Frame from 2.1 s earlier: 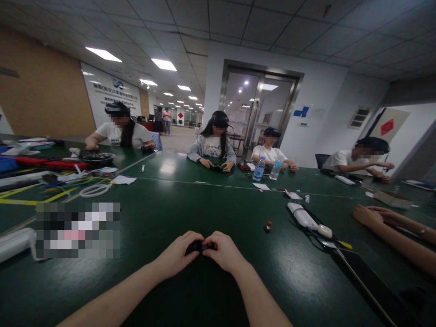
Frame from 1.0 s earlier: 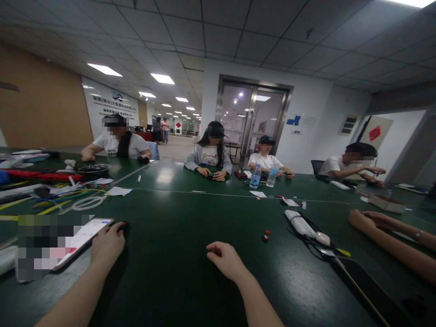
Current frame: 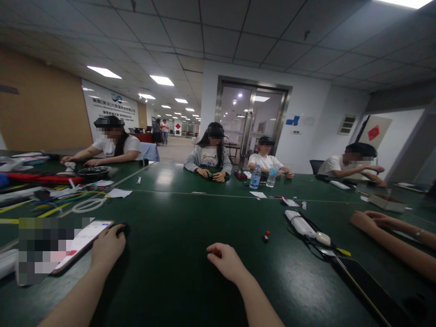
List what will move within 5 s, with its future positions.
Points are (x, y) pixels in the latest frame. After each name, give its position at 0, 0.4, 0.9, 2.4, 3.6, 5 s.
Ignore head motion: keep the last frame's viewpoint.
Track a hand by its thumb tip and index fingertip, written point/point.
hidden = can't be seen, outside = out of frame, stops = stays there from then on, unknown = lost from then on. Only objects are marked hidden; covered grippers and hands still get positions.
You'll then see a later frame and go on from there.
small black case: (125, 229) (124, 229) hidden (125, 229) (125, 229) (192, 260)
right hand: (211, 257)/(207, 250) (210, 257)/(207, 251) (210, 257)/(206, 251) (211, 257)/(206, 250) (210, 257)/(206, 250) (202, 264)/(199, 256)

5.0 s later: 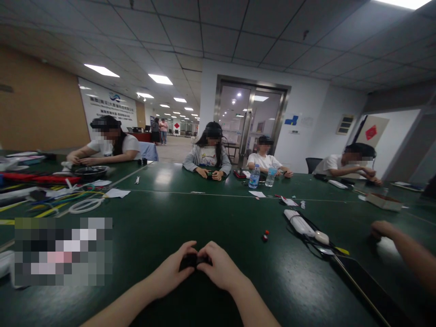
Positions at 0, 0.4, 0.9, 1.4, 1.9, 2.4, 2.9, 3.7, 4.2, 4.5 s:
small black case: (191, 261) (196, 261) (196, 261) (196, 261) (196, 261) (195, 261) (193, 263) (196, 262) (163, 230) (126, 230)
small dark earbud: hidden (227, 228) (225, 229) (226, 229) (225, 229) (205, 247) hidden hidden hidden hidden
left hand: (191, 270)/(197, 244) (191, 270)/(197, 248) (192, 270)/(198, 251) (192, 270)/(201, 253) (191, 271)/(201, 254) (192, 272)/(201, 256) (192, 271)/(200, 259) (192, 270)/(204, 265) (158, 239)/(165, 233) (122, 233)/(124, 227)
right hand: (201, 264)/(199, 257) (225, 230)/(226, 226) (223, 232)/(224, 227) (223, 232)/(223, 226) (223, 231)/(223, 227) (205, 254)/(202, 245) (200, 270)/(197, 263) (202, 265)/(198, 263) (209, 257)/(206, 251) (209, 259)/(204, 252)

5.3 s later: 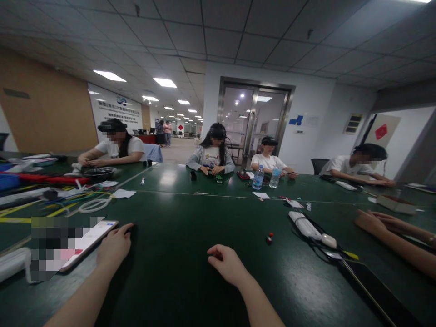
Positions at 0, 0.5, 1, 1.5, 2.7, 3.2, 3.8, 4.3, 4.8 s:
small black case: (131, 229) (131, 228) (131, 229) (131, 229) (203, 263) stops
left hand: (128, 231)/(130, 225) (127, 231)/(127, 223) (128, 231)/(129, 225) (127, 230)/(129, 225) (198, 274)/(207, 258) stops
right hand: (211, 260)/(207, 254) (212, 260)/(207, 254) (211, 260)/(206, 254) (211, 260)/(207, 254) (236, 227)/(235, 224) unknown

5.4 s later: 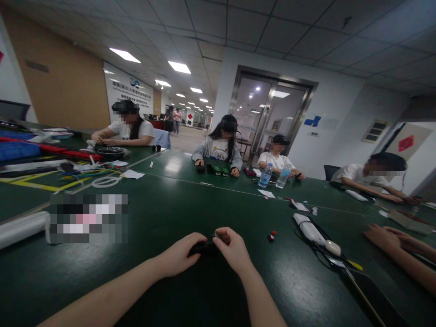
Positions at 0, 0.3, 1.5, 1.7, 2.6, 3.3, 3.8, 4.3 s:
small black case: (203, 248) (200, 248) (138, 209) stops
left hand: (198, 257)/(209, 243) (199, 256)/(208, 244) (137, 211)/(139, 205) (138, 211)/(140, 206) (133, 209)/(133, 205) stops
right hand: (217, 238)/(216, 232) (209, 254)/(206, 250) (214, 248)/(212, 241) stops

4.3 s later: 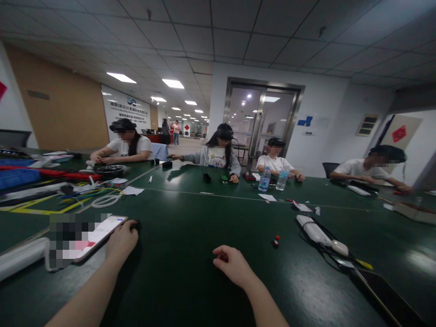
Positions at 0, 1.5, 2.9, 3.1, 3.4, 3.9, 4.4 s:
small black case: (136, 225) (207, 261) (203, 261) stops
left hand: (134, 227)/(134, 222) (202, 271)/(210, 254) (200, 270)/(209, 258) (200, 270)/(209, 260) (200, 270)/(209, 260) (198, 272)/(208, 261) (199, 272)/(207, 256)
right hand: (217, 262)/(213, 253) (229, 237)/(228, 229) (243, 230)/(238, 230) (246, 230)/(239, 228) (238, 231)/(234, 230) (227, 236)/(228, 233) (210, 267)/(208, 258)

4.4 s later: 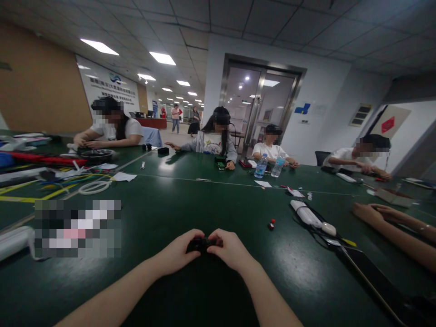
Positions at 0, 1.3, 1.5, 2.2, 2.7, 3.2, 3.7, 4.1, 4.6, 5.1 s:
small black case: (200, 244) (141, 212) (139, 211) (139, 211) (139, 211) (135, 211) (155, 213) (207, 248) stops
left hand: (198, 255)/(206, 239) (138, 213)/(140, 208) (136, 213)/(139, 206) (136, 213)/(138, 207) (137, 213)/(139, 207) (133, 212)/(134, 207) (155, 217)/(152, 206) (204, 258)/(211, 236) (202, 257)/(209, 236) (202, 257)/(213, 246)
right hand: (210, 250)/(207, 242) (218, 239)/(213, 234) (217, 239)/(212, 234) (216, 240)/(212, 235) (217, 241)/(212, 235) (216, 241)/(212, 236) (216, 240)/(211, 232) (210, 264)/(207, 250) (235, 215)/(234, 211) (230, 218)/(230, 211)

